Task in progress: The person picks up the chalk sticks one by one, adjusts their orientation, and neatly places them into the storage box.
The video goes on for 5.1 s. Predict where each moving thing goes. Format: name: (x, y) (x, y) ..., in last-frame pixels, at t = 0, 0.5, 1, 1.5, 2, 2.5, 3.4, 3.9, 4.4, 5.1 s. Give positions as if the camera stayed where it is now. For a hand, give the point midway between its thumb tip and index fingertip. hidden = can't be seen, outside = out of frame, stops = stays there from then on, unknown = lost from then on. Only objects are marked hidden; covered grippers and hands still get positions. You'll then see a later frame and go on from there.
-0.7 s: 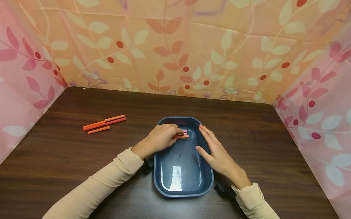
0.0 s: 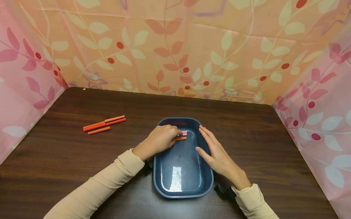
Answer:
left hand: (178, 138) (177, 138) (177, 136) (180, 136) (173, 130) (159, 127) (135, 127) (127, 127) (116, 127) (103, 127)

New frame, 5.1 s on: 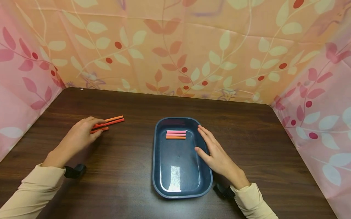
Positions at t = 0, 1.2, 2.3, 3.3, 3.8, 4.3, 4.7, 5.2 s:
orange chalk stick: (98, 130) (99, 132) (108, 128) (123, 124) (132, 122) (144, 122) (154, 122) (167, 127)
left hand: (102, 128) (97, 133) (106, 129) (123, 125) (131, 123) (143, 122) (154, 124) (168, 128)

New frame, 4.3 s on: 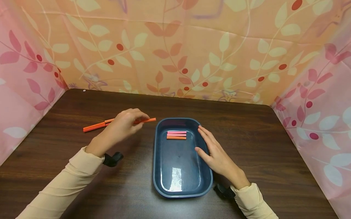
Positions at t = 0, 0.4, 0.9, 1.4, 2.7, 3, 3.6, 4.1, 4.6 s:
orange chalk stick: (144, 121) (154, 122) (167, 126) (174, 131) (177, 138) stops
left hand: (144, 123) (155, 124) (168, 128) (174, 132) (178, 138) (178, 139) (179, 139) (178, 134) (171, 130)

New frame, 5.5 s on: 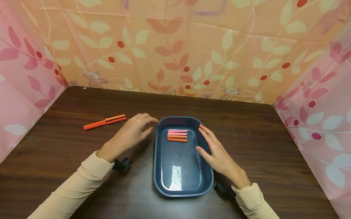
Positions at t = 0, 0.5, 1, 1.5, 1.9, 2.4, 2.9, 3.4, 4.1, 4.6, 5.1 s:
red-orange chalk stick: (95, 126) (95, 126) (95, 126) (95, 126) (95, 126) (95, 126) (96, 127) (97, 128) (100, 126) (110, 126) (116, 127)
left hand: (154, 126) (140, 125) (126, 124) (111, 124) (104, 125) (97, 126) (95, 128) (95, 129) (100, 127) (108, 127) (116, 128)

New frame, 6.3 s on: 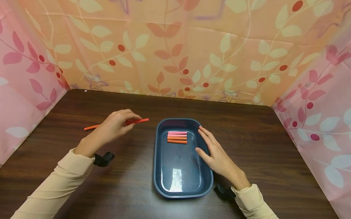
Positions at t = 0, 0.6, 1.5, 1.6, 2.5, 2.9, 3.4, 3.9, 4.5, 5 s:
red-orange chalk stick: (137, 121) (153, 124) (172, 135) (174, 135) (177, 141) stops
left hand: (136, 123) (153, 126) (174, 136) (175, 137) (178, 142) (177, 143) (179, 142) (178, 137) (163, 126) (149, 124)

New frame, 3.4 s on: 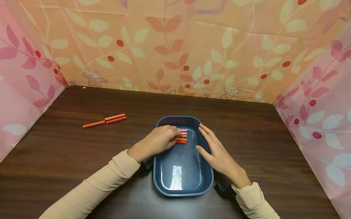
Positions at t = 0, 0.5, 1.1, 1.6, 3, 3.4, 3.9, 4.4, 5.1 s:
left hand: (179, 140) (178, 135) (163, 124) (149, 122) (124, 118) (118, 119) (117, 122) stops

